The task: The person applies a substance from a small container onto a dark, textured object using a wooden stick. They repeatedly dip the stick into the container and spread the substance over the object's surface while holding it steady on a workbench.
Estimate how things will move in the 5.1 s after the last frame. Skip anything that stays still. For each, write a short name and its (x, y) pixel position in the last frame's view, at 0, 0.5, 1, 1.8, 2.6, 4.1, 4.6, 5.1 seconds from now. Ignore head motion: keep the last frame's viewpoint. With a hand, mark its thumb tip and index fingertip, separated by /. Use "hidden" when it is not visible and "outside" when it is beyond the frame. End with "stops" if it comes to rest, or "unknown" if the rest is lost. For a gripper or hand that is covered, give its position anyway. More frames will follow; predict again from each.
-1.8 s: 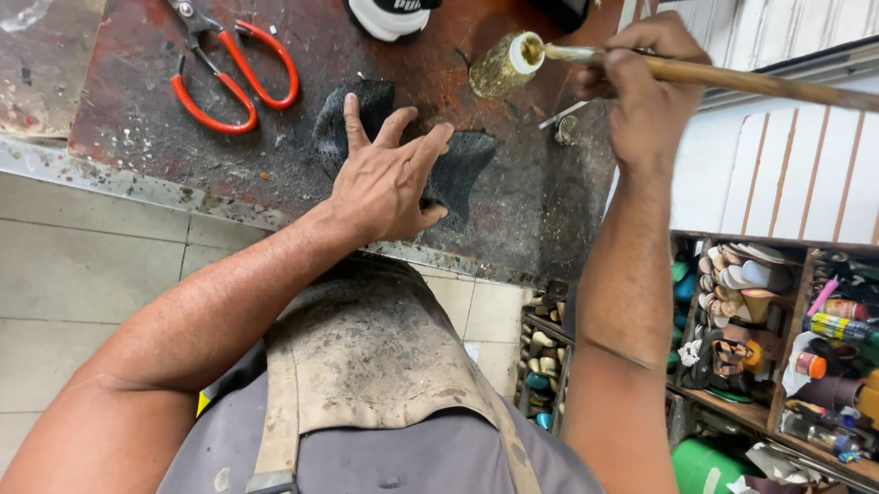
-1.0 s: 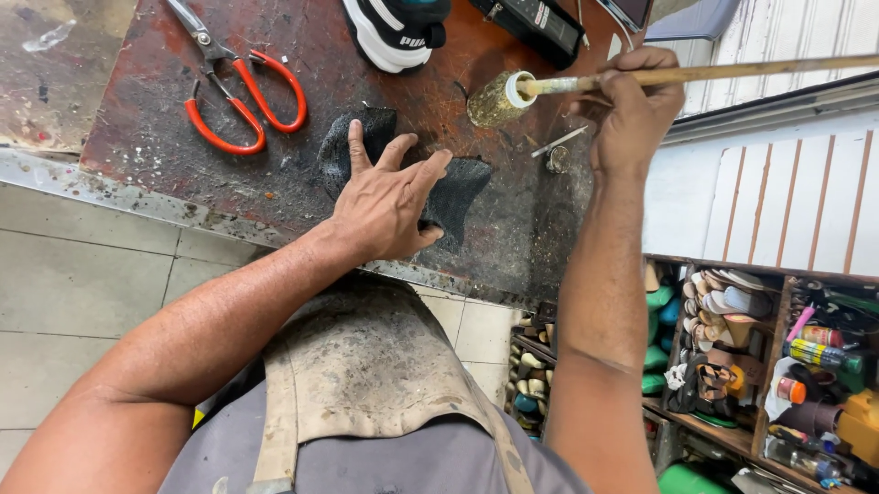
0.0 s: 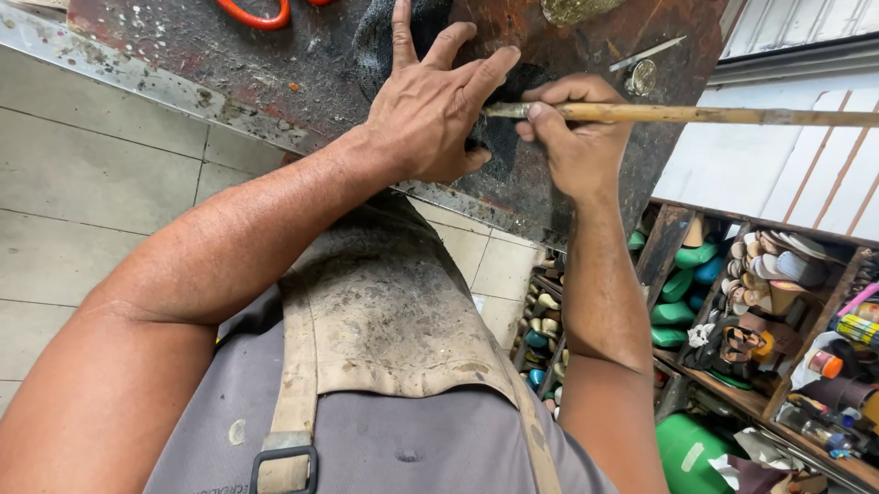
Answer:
long wooden glue brush: (694, 114) (687, 150) (687, 175) (696, 183) (661, 192) (732, 116) (750, 129) (733, 185)
left hand: (483, 156)/(513, 48) (481, 156)/(514, 54) (479, 160)/(515, 51) (478, 160)/(515, 49) (478, 160)/(515, 50) (480, 159)/(498, 59) stops
right hand: (533, 104)/(537, 107) (528, 144)/(529, 152) (525, 137)/(528, 148) (537, 140)/(540, 151) (522, 112)/(527, 124) (573, 54)/(592, 64) (580, 80)/(606, 87) (557, 113)/(583, 118)

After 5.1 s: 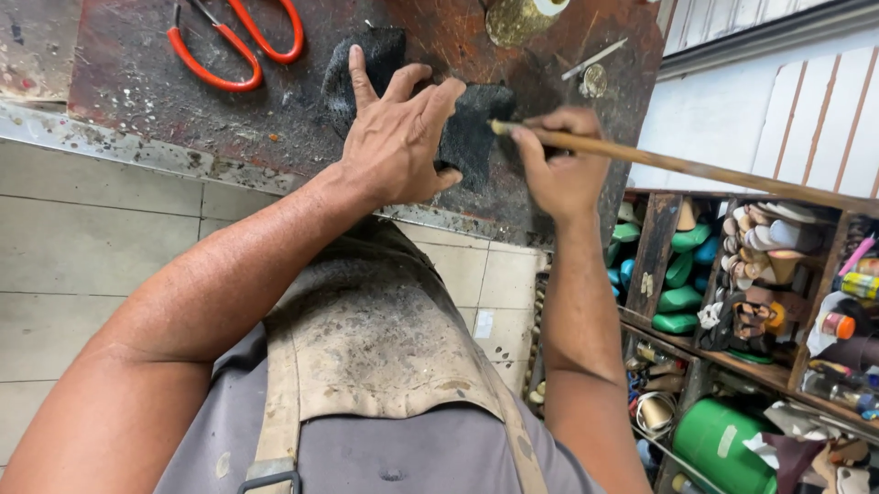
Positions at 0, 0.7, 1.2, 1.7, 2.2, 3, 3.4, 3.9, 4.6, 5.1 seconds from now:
long wooden glue brush: (687, 166) (677, 93) (658, 157) (608, 213) (665, 168) (689, 235) (686, 247) (694, 147) (714, 125) (710, 105)
right hand: (517, 125)/(541, 127) (501, 83)/(521, 87) (494, 114)/(507, 118) (474, 139)/(478, 152) (511, 95)/(515, 103) (538, 197)/(540, 206) (533, 207)/(538, 217) (546, 115)/(564, 120) (562, 76)/(570, 85) (559, 91)/(569, 95)

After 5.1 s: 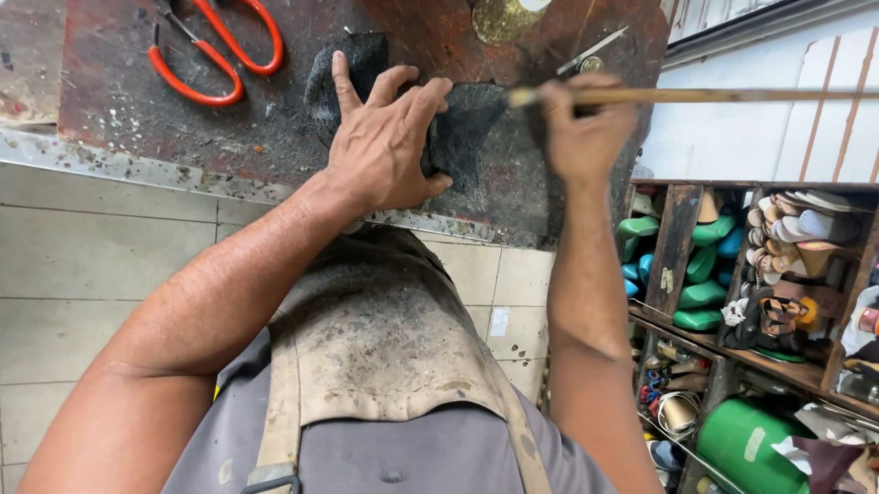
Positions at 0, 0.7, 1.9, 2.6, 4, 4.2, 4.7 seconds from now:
long wooden glue brush: (707, 96) (650, 198) (629, 312) (617, 270) (591, 320) (627, 309) (685, 319)
dark curved fabric patch: (334, 82) (334, 82) (334, 82) (334, 82) (334, 82) (334, 82) (370, 112)
left hand: (445, 186)/(443, 83) (447, 185)/(444, 81) (447, 160)/(446, 107) (462, 114)/(472, 41) outside (262, 41)/outside (354, 47)/(349, 53)
right hand: (547, 88)/(558, 92) (509, 132)/(512, 141) (588, 288)/(574, 290) (573, 257)/(554, 266) (485, 286)/(479, 276) (511, 275)/(506, 268) (572, 283)/(564, 279)

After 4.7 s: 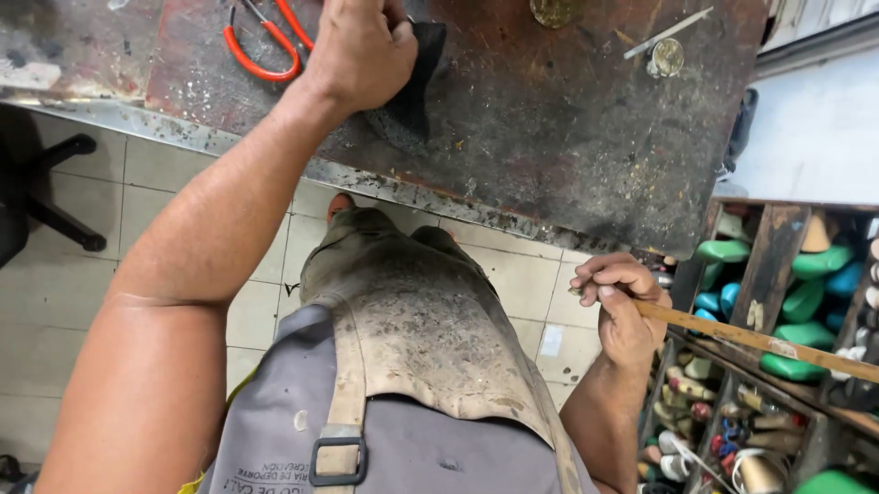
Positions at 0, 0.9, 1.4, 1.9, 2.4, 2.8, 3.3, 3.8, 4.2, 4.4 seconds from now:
long wooden glue brush: (742, 336) (682, 308) (617, 341) (592, 365) (611, 343) (631, 294) (497, 148) (470, 118) (458, 120) (440, 143)
dark curved fabric patch: (407, 91) (434, 104) (417, 94) (417, 94) (443, 75) (445, 100) (453, 95) (438, 93) (428, 88) (417, 87)
red-handled scissors: (266, 30) (266, 30) outside outside outside stops
left hand: (395, 25)/(388, 30) (472, 43)/outside (344, 76)/outside outside (451, 105)/(463, 67) (444, 146)/(463, 40) (435, 146)/(441, 101) (427, 132)/(418, 88) (416, 137)/(417, 66) (409, 136)/(397, 32)
right hand: (606, 283)/(597, 278) (569, 259)/(558, 254) (513, 274)/(504, 267) (461, 260)/(454, 253) (552, 270)/(527, 218) (549, 211)/(550, 181) (468, 77)/(473, 36) (458, 36)/(466, 16) (436, 49)/(452, 31) (410, 100)/(435, 56)

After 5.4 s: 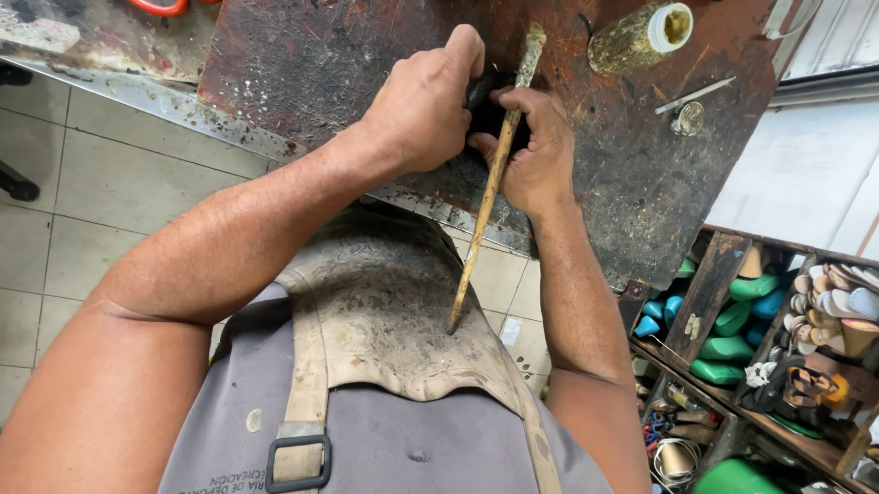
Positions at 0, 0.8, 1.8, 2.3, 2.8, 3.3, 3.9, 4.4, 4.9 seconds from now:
long wooden glue brush: (493, 181) (489, 182) (504, 174) (719, 173) outside outside outside (830, 113) (710, 164)
left hand: (452, 113)/(465, 70) (457, 127)/(429, 136) (475, 170)/(467, 121) (475, 189)/(485, 104) (481, 190)/(483, 116) (475, 189)/(501, 94) (473, 190)/(508, 58) (470, 189)/(503, 51) (466, 193)/(499, 49)
right hand: (473, 133)/(503, 101) (470, 137)/(494, 99) (486, 139)/(518, 91) (639, 84)/(639, 57) (783, 47)/(779, 37) (683, 22)/(688, 15) (821, 16)/(826, 24) outside (556, 111)/(577, 108)

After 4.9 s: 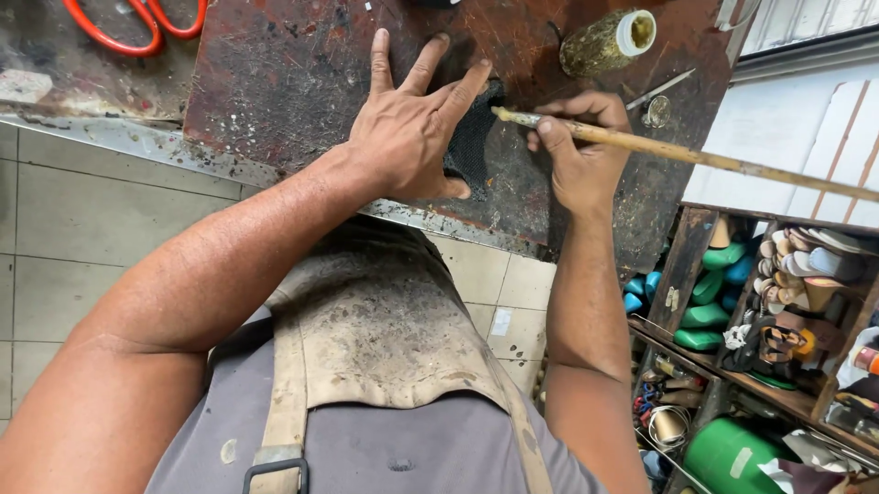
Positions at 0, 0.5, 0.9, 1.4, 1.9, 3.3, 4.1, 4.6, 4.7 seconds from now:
long wooden glue brush: (694, 156) (684, 148) (658, 216) (663, 197) (692, 128) (640, 266) (660, 204) (657, 213) (614, 274)
left hand: (463, 199)/(485, 60) (463, 200)/(485, 58) (463, 192)/(486, 60) (463, 193)/(485, 62) (463, 197)/(485, 55) (466, 180)/(485, 65) (455, 178)/(485, 65) stops
right hand: (545, 116)/(565, 112) (533, 110)/(558, 109) (512, 176)/(533, 173) (521, 170)/(552, 166) (537, 101)/(579, 100) (499, 186)/(506, 194) (523, 160)/(530, 170) (506, 159)/(514, 169) (489, 180)/(495, 194)

